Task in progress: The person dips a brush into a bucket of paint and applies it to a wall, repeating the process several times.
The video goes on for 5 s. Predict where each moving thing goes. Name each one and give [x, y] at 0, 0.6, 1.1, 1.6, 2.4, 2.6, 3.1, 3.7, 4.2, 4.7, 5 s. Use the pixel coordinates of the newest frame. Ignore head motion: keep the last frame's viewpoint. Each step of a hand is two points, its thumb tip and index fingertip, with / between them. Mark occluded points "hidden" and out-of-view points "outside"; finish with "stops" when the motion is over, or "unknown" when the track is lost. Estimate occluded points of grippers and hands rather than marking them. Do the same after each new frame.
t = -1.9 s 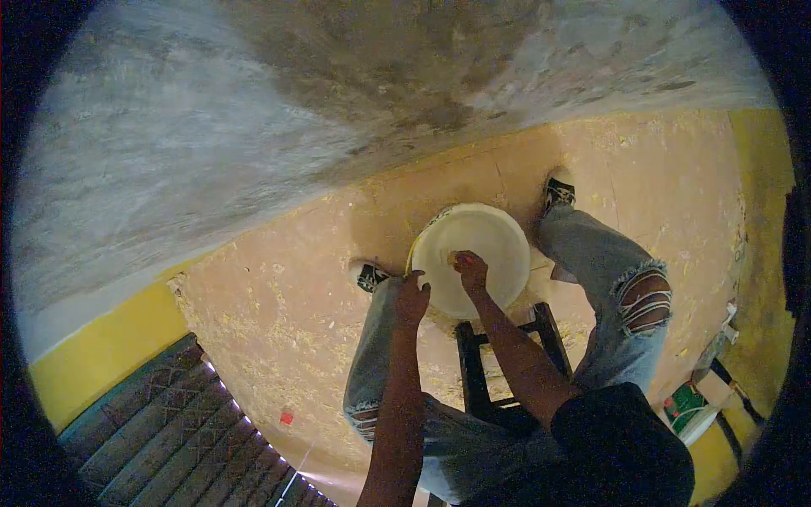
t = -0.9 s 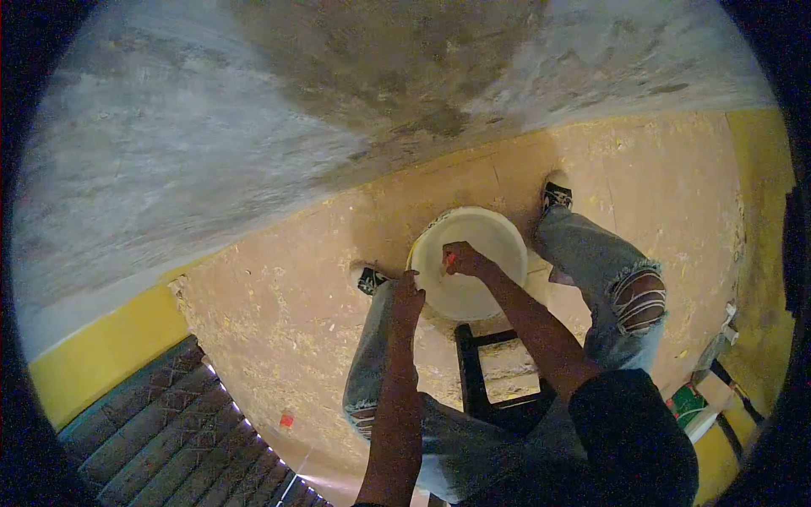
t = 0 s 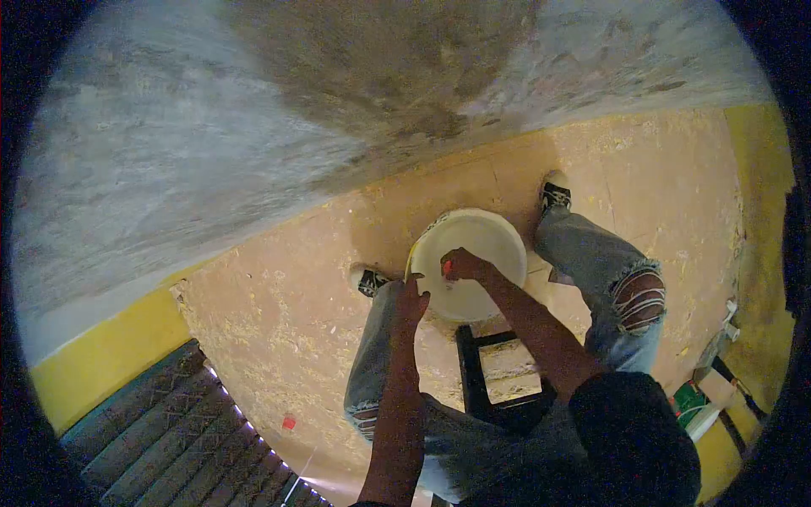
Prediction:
yellow-handled paintbrush: [446, 269] [463, 279] [448, 275] [479, 288] [296, 402] [180, 378] hidden [319, 148] [75, 228] [197, 174] [386, 190]
left hand: [427, 297]/[420, 279] [430, 296]/[421, 275] [427, 295]/[420, 276] [420, 309]/[416, 297] [373, 483]/[376, 469] [356, 483]/[356, 467] outside/[341, 494] [351, 488]/[356, 472] [346, 504]/[350, 491] [337, 500]/[343, 488] [346, 475]/[352, 463]
right hand: [447, 274]/[450, 268] [465, 269]/[469, 270] [440, 282]/[446, 274] [497, 295]/[497, 288] [314, 415]/[321, 412] [193, 392]/[210, 391] unknown

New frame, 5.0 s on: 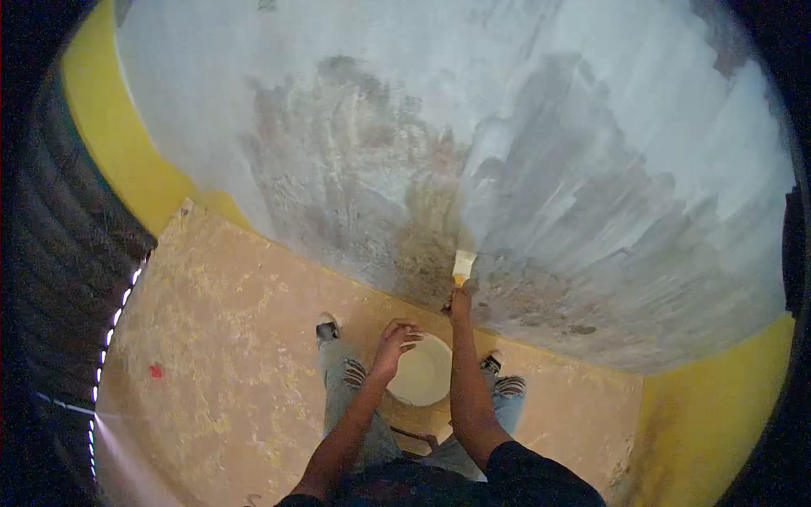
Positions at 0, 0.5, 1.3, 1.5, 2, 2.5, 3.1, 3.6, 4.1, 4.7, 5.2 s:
yellow-handled paintbrush: [460, 278] [504, 160] [436, 237] [428, 254] [441, 206] [459, 141] [428, 254] [444, 116] [421, 234] [508, 65] [433, 213]
left hand: [408, 327]/[412, 325] [428, 337]/[431, 332] [396, 325]/[401, 321] [391, 322]/[395, 319] [390, 324]/[394, 319] [374, 323]/[376, 318] [362, 321]/[364, 318] [365, 318]/[368, 315] [358, 309]/[362, 306] [381, 326]/[386, 322] [381, 326]/[383, 323]
right hand: [459, 285]/[452, 291] [503, 162]/[495, 171] [431, 250]/[423, 252] [424, 262]/[417, 264] [445, 199]/[441, 207] [462, 155]/[446, 162] [424, 257]/[419, 261] [452, 120]/[434, 129] [425, 238]/[414, 247] [502, 80]/[487, 84] [427, 219]/[420, 223]

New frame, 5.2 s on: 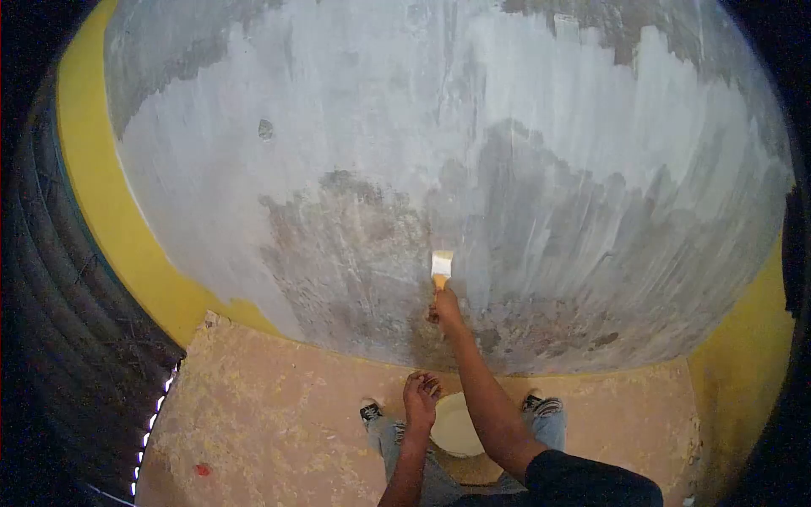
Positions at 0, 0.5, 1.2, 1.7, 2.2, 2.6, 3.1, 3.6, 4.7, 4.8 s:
yellow-handled paintbrush: [440, 280] [436, 199] [449, 327] [488, 307] [490, 311] [495, 305] [547, 275] [585, 233] [585, 216] [567, 248]
left hand: [420, 378]/[422, 376] [416, 371]/[418, 368] [420, 382]/[421, 378] [447, 382]/[449, 378] [455, 380]/[456, 378] [459, 383]/[461, 382] [476, 375]/[476, 373] [500, 373]/[501, 372] stops
right hand: [436, 287]/[432, 291] [437, 205]/[426, 216] [450, 331]/[445, 339] [488, 306]/[485, 313] [492, 319]/[488, 325] [493, 309]/[488, 316] [552, 285]/[541, 291] [590, 239]/[582, 247] [585, 228]/[576, 237] [565, 255]/[559, 264]

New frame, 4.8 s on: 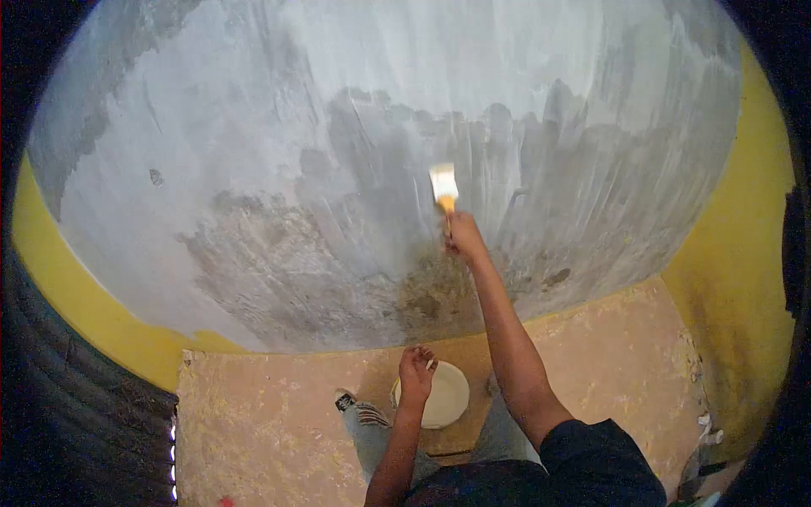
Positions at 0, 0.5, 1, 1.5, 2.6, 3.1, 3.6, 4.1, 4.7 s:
yellow-handled paintbrush: [447, 203] [471, 126] [483, 289] [496, 302] [541, 181] [564, 152] [570, 144] [577, 131] [571, 173]
left hand: [417, 351]/[417, 349] [417, 349]/[418, 347] [424, 349]/[425, 348] [453, 339]/[456, 341] [481, 335]/[485, 337] [485, 334]/[490, 337] [491, 332]/[497, 335] [497, 331]/[503, 332] [507, 294]/[517, 301]
right hand: [447, 211]/[443, 222] [478, 132]/[468, 145] [489, 295]/[482, 304] [502, 310]/[496, 318] [549, 191]/[542, 201] [568, 155]/[567, 162] [574, 154]/[564, 161] [581, 130]/[580, 135] [579, 180]/[569, 186]

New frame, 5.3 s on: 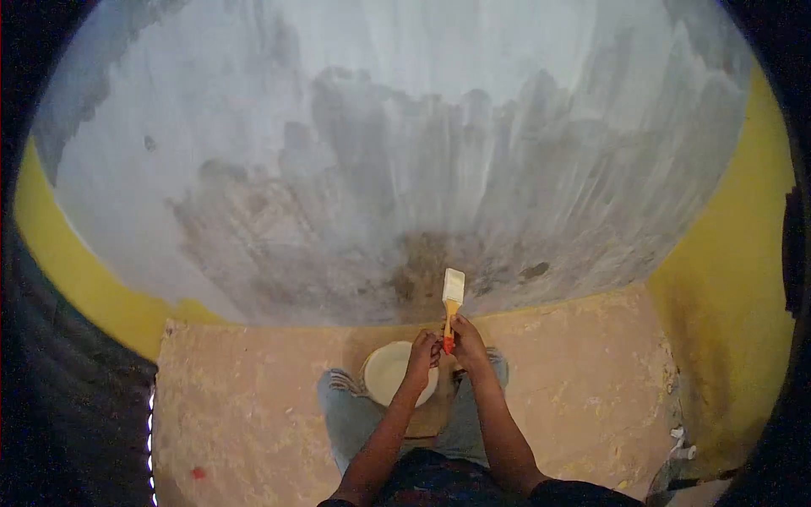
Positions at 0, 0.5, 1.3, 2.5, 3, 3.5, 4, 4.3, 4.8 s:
yellow-handled paintbrush: [451, 305] [356, 354] [296, 338] [414, 364] [381, 368] [331, 365] [315, 365] [297, 364] [312, 371]
white paint bucket: [400, 375] [400, 375] [400, 375] [400, 376] [372, 376] [328, 381] [318, 376] stops
black stool: [421, 442] [421, 442] [357, 447] [338, 454] stops
left hand: [433, 333]/[437, 340] [366, 382]/[366, 377] [298, 353]/[299, 354] [363, 369]/[360, 367] [333, 368]/[334, 365] [294, 375]/[291, 375] [277, 366]/[276, 363] [258, 348]/[260, 352] [273, 359]/[278, 365]
right hand: [455, 315]/[447, 318] [383, 379]/[379, 382] [294, 397]/[293, 398] [417, 367]/[417, 368] [386, 372]/[386, 372] [335, 374]/[331, 364] [319, 369]/[319, 371] [301, 373]/[303, 370] [316, 367]/[319, 366]

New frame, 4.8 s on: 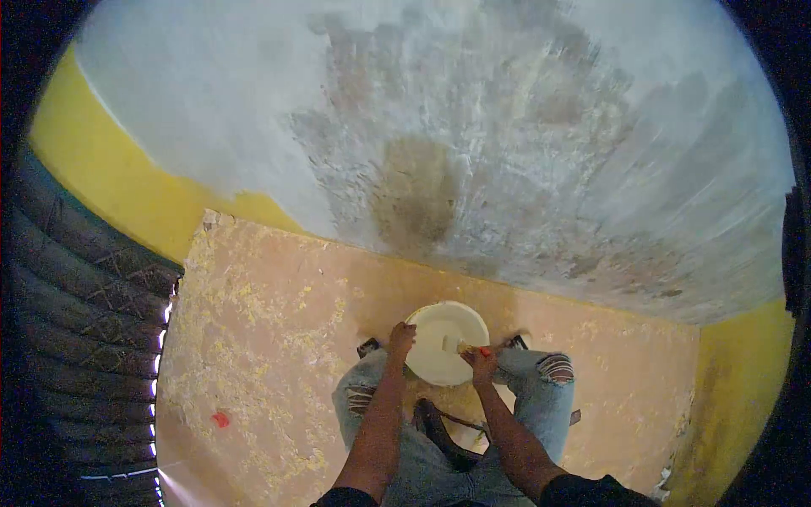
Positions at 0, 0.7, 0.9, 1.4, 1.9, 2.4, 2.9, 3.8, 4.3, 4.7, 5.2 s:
yellow-handled paintbrush: [464, 349] [440, 333] [436, 330] [438, 332] [433, 334] [437, 334] [433, 333] [435, 341] [438, 329] [438, 346] [437, 336]
left hand: [410, 324]/[413, 332] [418, 358]/[405, 322] [421, 358]/[404, 321] [424, 359]/[401, 325] [429, 352]/[403, 320] [425, 357]/[401, 323] [425, 356]/[401, 323] [423, 357]/[403, 322] [423, 357]/[401, 320] [420, 357]/[402, 324] [422, 346]/[406, 325]
right hand: [472, 345]/[474, 344] [443, 333]/[443, 332] [437, 329]/[438, 329] [435, 332]/[438, 334] [435, 333]/[439, 338] [436, 333]/[441, 333] [436, 329]/[441, 336] [441, 335]/[442, 339] [443, 324]/[445, 325] [446, 339]/[446, 342] [437, 330]/[437, 332]

